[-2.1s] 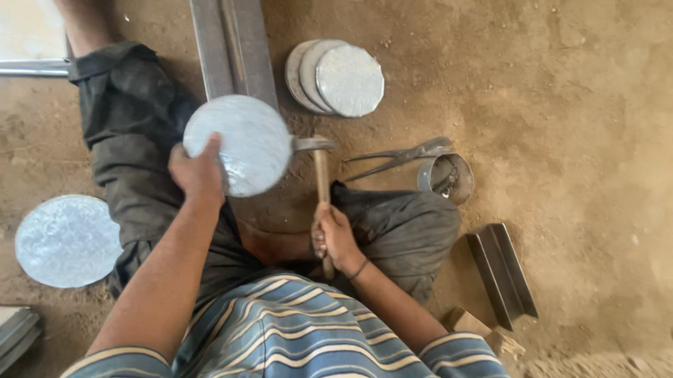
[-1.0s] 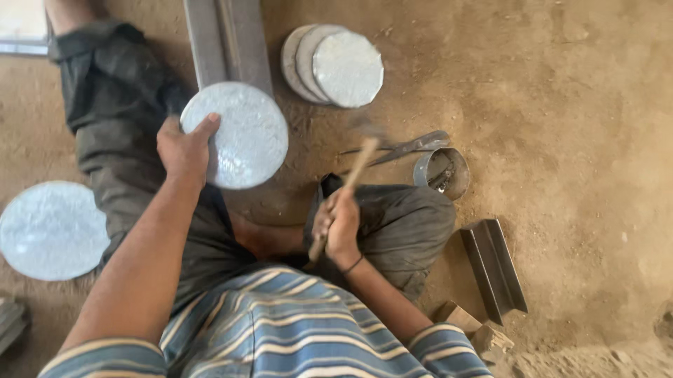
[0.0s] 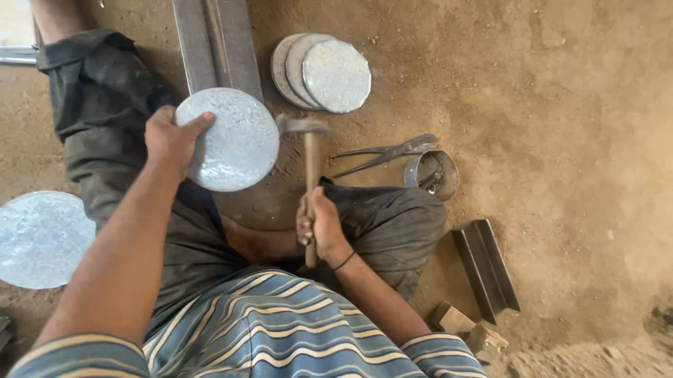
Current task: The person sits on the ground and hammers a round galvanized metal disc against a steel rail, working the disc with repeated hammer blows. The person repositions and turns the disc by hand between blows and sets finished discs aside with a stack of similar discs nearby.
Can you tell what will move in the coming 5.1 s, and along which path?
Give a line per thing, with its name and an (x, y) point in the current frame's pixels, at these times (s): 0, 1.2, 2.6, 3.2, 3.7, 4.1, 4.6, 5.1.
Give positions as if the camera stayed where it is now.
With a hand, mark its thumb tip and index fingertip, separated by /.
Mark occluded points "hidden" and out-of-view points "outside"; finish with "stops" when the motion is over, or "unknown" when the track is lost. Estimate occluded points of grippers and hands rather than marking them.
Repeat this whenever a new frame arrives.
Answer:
galvanized metal disc with smooth rim: (226, 140) (226, 136) (224, 136) (232, 134) (227, 138) (226, 138) (233, 141) (246, 147)
wooden-handled hammer: (312, 186) (329, 178) (310, 196) (330, 182) (345, 185) (339, 188) (315, 197) (311, 207)
left hand: (210, 117)/(193, 117) (196, 133)/(181, 136) (200, 127)/(191, 133) (217, 116)/(202, 116) (206, 123)/(194, 127) (203, 128)/(193, 133) (186, 116)/(175, 110) (209, 87)/(215, 119)
right hand: (321, 190)/(308, 211) (333, 183)/(320, 200) (317, 195)/(309, 214) (328, 190)/(318, 209) (339, 190)/(323, 207) (336, 191)/(324, 206) (306, 159)/(338, 135) (258, 80)/(271, 115)

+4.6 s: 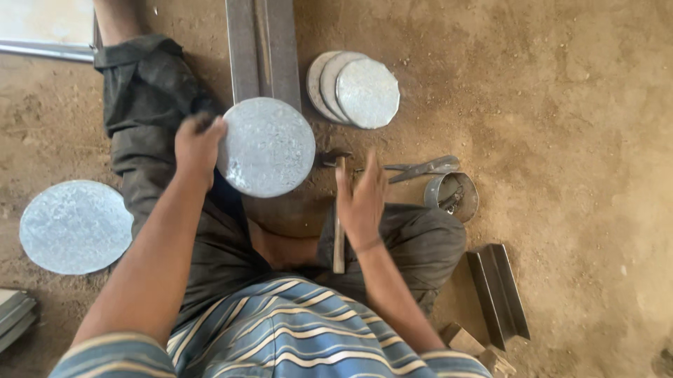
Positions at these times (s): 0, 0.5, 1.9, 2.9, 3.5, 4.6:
galvanized metal disc with smooth rim: (265, 147) (278, 154) (250, 138) (257, 145) (251, 139) (259, 135)
wooden-handled hammer: (341, 208) (336, 217) (344, 186) (332, 179) (332, 194) (329, 203)
long grooved steel rail: (265, 71) (259, 76) (245, 75) stops
left hand: (223, 120)/(213, 114) (250, 95)/(250, 125) (225, 125)/(216, 113) (232, 140)/(228, 135) (224, 140)/(221, 135) (235, 153)/(227, 149)
right hand: (337, 171)/(369, 151) (297, 92)/(304, 125) (343, 206)/(357, 192) (342, 189)/(342, 203) (340, 205)/(338, 219) (334, 222)/(336, 234)

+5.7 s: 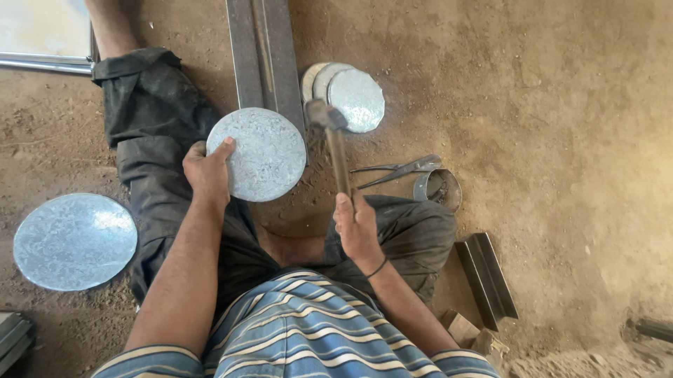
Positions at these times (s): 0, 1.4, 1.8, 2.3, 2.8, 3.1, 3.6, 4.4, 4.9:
galvanized metal disc with smooth rim: (257, 154) (247, 136) (259, 148) (257, 155) (254, 152) (251, 148) (248, 141) (254, 149) (252, 146)
wooden-handled hammer: (341, 173) (324, 193) (322, 189) (348, 170) (330, 187) (335, 184) (342, 181) (346, 181) (337, 190)
left hand: (230, 140)/(224, 144) (221, 145)/(220, 145) (237, 129)/(198, 116) (234, 142)/(230, 141) (226, 146)/(221, 146) (222, 146)/(219, 146) (219, 142)/(217, 142) (233, 134)/(224, 131) (224, 143)/(218, 142)
right hand: (340, 192)/(338, 203) (327, 217)/(332, 233) (333, 211)/(334, 228) (345, 190)/(343, 204) (336, 203)/(334, 215) (343, 200)/(338, 211) (342, 207)/(338, 220) (344, 199)/(341, 216) (339, 210)/(337, 224)

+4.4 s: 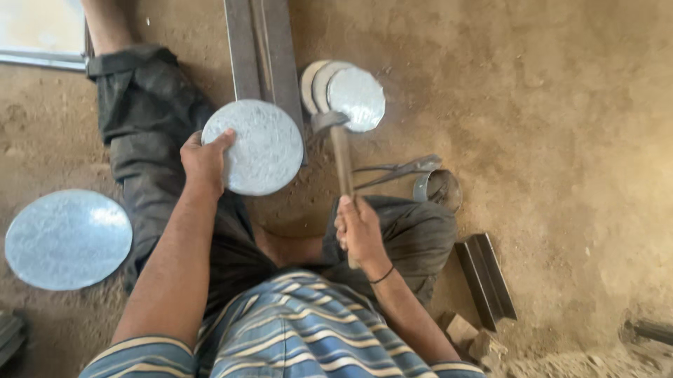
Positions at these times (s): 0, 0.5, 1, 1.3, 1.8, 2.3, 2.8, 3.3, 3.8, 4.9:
galvanized metal disc with smooth rim: (252, 147) (250, 144) (250, 139) (256, 133) (268, 121) (66, 183) (31, 252) (29, 259) outside (62, 240)
wooden-handled hammer: (345, 181) (336, 189) (341, 195) (331, 190) (319, 200) (319, 228) (325, 234) stops
left hand: (231, 132)/(222, 128) (221, 141)/(215, 140) (222, 139)/(215, 137) (225, 133)/(222, 131) (239, 119)/(239, 120) (9, 228)/(33, 189) outside/(4, 269) (6, 299)/(15, 293) outside (302, 131)/(275, 100)
right hand: (343, 199)/(340, 217) (338, 211)/(336, 224) (338, 216)/(336, 233) (333, 215)/(331, 230) (328, 222)/(328, 239) (318, 251)/(335, 249) (351, 131)/(340, 148) (357, 116)/(344, 128) (359, 111)/(345, 125) (375, 93)/(364, 104)

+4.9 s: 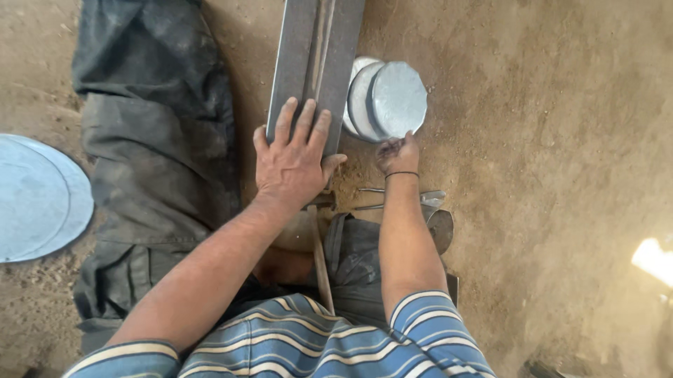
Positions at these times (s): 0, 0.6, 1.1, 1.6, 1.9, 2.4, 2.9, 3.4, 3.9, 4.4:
wooden-handled hammer: (319, 250) (319, 250) (361, 253) (473, 249) (366, 193) (359, 186) (391, 184) (398, 189) (387, 200) (359, 182)
galvanized metal disc with crimped rim: (397, 101) (268, 132) (283, 124) (281, 149) (280, 150) (278, 147) (277, 146) (274, 143) (273, 135) (274, 131)
left hand: (340, 152)/(320, 105) (192, 110)/(253, 96) (255, 121)/(249, 111) (268, 136)/(258, 126) (269, 130)/(261, 121) (264, 131)/(252, 120) (260, 129)/(251, 119) (252, 126)/(246, 118) (254, 116)/(245, 105) (254, 112)/(241, 101)
right hand: (417, 116)/(401, 126) (315, 224)/(338, 208) (357, 247)/(354, 235) (427, 328)/(400, 301) (364, 208)/(356, 229) (361, 214)/(354, 235) (393, 217)/(376, 234) (391, 250)/(373, 260) (387, 238)/(365, 252) (358, 212)/(347, 229)

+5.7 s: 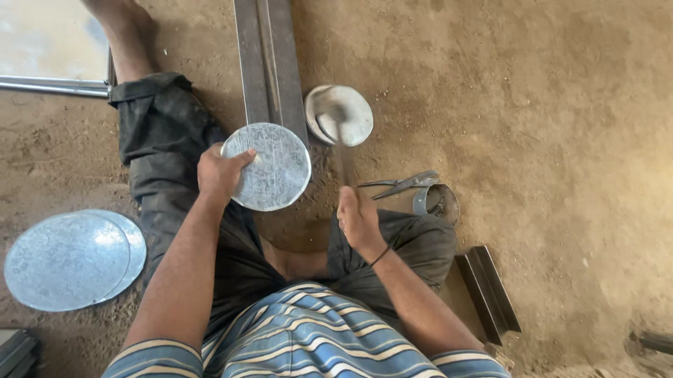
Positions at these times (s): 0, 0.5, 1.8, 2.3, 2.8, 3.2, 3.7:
wooden-handled hammer: (343, 170) (325, 157) (371, 180) (338, 204) (345, 170) (330, 179) (335, 186)
left hand: (253, 154)/(237, 152) (249, 155)/(238, 152) (238, 162)/(233, 161) (238, 161)/(233, 159) (239, 163)/(233, 161) (241, 160)/(234, 157) (240, 145)/(218, 137)
right hand: (350, 183)/(347, 206) (342, 187)/(341, 212) (358, 208)/(357, 222) (341, 226)/(343, 245) (350, 190)/(348, 212) (336, 198)/(339, 217) (354, 212)/(349, 230)

